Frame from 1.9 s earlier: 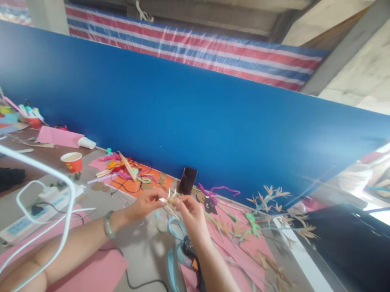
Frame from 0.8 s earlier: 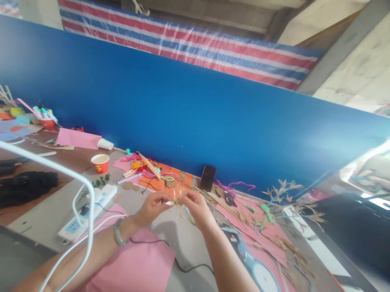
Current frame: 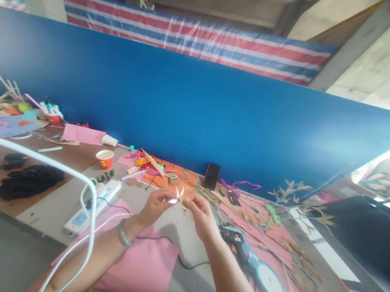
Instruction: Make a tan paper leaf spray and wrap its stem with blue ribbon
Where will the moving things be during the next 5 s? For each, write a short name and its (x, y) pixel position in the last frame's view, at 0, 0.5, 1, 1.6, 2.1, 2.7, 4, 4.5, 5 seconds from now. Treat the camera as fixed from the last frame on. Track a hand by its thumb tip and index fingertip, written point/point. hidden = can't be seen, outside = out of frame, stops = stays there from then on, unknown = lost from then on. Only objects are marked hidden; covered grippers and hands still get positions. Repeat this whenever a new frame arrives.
tan paper leaf spray on wire stem: (179, 198) (186, 192) (163, 174) (167, 179) (170, 181) (170, 182) (173, 186) stops
black hot glue gun: (235, 242) (235, 242) (235, 242) (235, 242) (235, 242) (235, 242) (234, 245) (234, 243) (243, 238)
light blue satin ribbon: (247, 253) (247, 253) (247, 253) (247, 253) (247, 253) (247, 253) (247, 253) (247, 253) (223, 247)
left hand: (176, 201)/(175, 201) (185, 197)/(183, 196) (163, 178)/(164, 180) (168, 179)/(169, 183) (171, 183)/(172, 185) (172, 184)/(171, 186) (174, 191)/(174, 191) stops
right hand: (184, 197)/(185, 207) (205, 217)/(204, 219) (196, 207)/(192, 218) (184, 205)/(183, 216) (173, 212)/(172, 220) (173, 214)/(173, 220) (245, 247)/(247, 258) (238, 259)/(244, 262) (248, 252)/(247, 257)

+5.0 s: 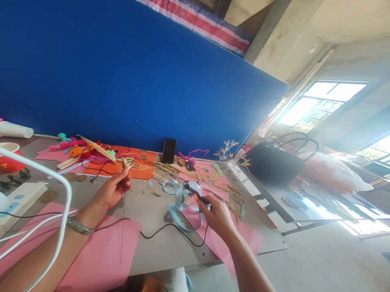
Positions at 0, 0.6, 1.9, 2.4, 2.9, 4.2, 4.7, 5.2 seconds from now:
tan paper leaf spray on wire stem: (126, 169) (127, 167) (138, 191) (138, 195) (137, 193) (133, 177) (137, 178) (132, 174)
black hot glue gun: (195, 191) (192, 184) (199, 180) (193, 181) (189, 185) stops
light blue satin ribbon: (180, 206) (178, 204) (163, 204) (162, 210) (161, 206) (203, 164) (197, 175) (163, 217)
left hand: (128, 173)/(128, 173) (128, 173)/(128, 173) (136, 195)/(136, 201) (135, 201)/(136, 206) (134, 199)/(134, 205) (132, 182)/(133, 184) (137, 182)/(137, 185) (131, 179)/(132, 182)
right hand: (199, 201)/(199, 205) (202, 195)/(204, 199) (203, 189)/(207, 194) (195, 188)/(198, 191) (192, 192)/(194, 194) (336, 18)/(279, 38) unknown

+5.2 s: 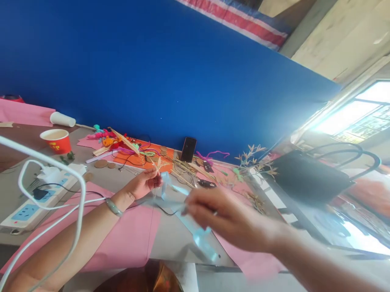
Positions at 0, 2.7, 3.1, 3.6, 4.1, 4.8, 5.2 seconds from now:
tan paper leaf spray on wire stem: (157, 168) (146, 160) (148, 161) (150, 162) (155, 164) (150, 163) (149, 163)
light blue satin ribbon: (186, 213) (196, 210) (160, 212) (156, 203) (159, 203) (164, 177) (166, 177)
left hand: (156, 172)/(157, 175) (147, 162)/(147, 165) (149, 163)/(149, 166) (150, 166)/(150, 168) (155, 168)/(155, 172) (155, 165)/(153, 169) (155, 168)/(149, 174)

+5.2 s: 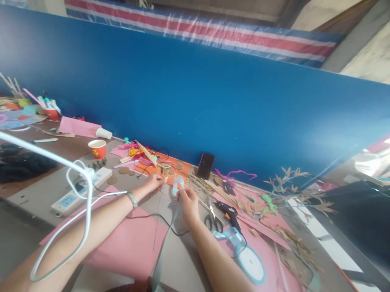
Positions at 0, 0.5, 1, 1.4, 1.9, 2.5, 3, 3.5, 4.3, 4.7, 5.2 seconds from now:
tan paper leaf spray on wire stem: (163, 174) (161, 172) (173, 179) (174, 178) (173, 177) (169, 174) (171, 177) (169, 178) (179, 179) (174, 178) (174, 179)
light blue satin ribbon: (177, 191) (180, 193) (184, 193) (182, 193) (182, 194) (188, 192) (185, 194) (188, 199) (187, 244) (187, 247) (187, 241)
left hand: (168, 181)/(162, 185) (167, 182)/(164, 183) (178, 186)/(177, 192) (175, 186)/(175, 193) (174, 183)/(171, 189) (168, 181)/(169, 181) (170, 183)/(172, 188) (164, 171)/(169, 184) unknown
right hand: (180, 185)/(181, 192) (180, 185)/(182, 192) (178, 187)/(182, 192) (176, 188)/(181, 192) (176, 188)/(181, 191) (186, 183)/(190, 188) (186, 188)/(185, 184) (170, 203)/(169, 208) (178, 193)/(178, 198) (177, 190)/(179, 189) (176, 188)/(175, 194)

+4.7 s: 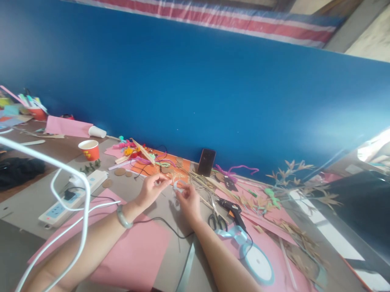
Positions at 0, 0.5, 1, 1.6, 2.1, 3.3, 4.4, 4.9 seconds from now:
left hand: (170, 180)/(168, 184) (175, 189)/(171, 194) (176, 189)/(173, 195) (175, 188)/(175, 192) (175, 188)/(174, 193) (172, 183)/(177, 187) (175, 189)/(171, 195) (175, 192)/(169, 194)
right hand: (178, 190)/(180, 189) (177, 190)/(176, 196) (179, 190)/(176, 197) (180, 188)/(175, 194) (177, 190)/(176, 193) (177, 190)/(175, 193) (175, 191)/(177, 194) (174, 192)/(175, 197)

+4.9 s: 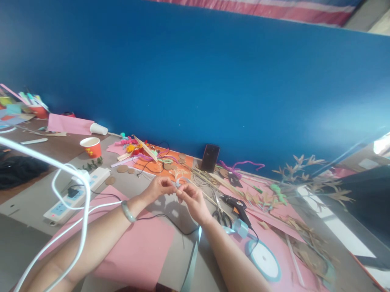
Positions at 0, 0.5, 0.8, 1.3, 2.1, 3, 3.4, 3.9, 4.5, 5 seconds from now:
left hand: (179, 189)/(172, 191) (179, 188)/(173, 192) (178, 186)/(171, 189) (178, 190)/(169, 189) (179, 186)/(172, 191) (179, 185)/(172, 193) (181, 187)/(178, 198) (176, 181)/(177, 183) (178, 183)/(176, 193) (179, 190)/(169, 192)

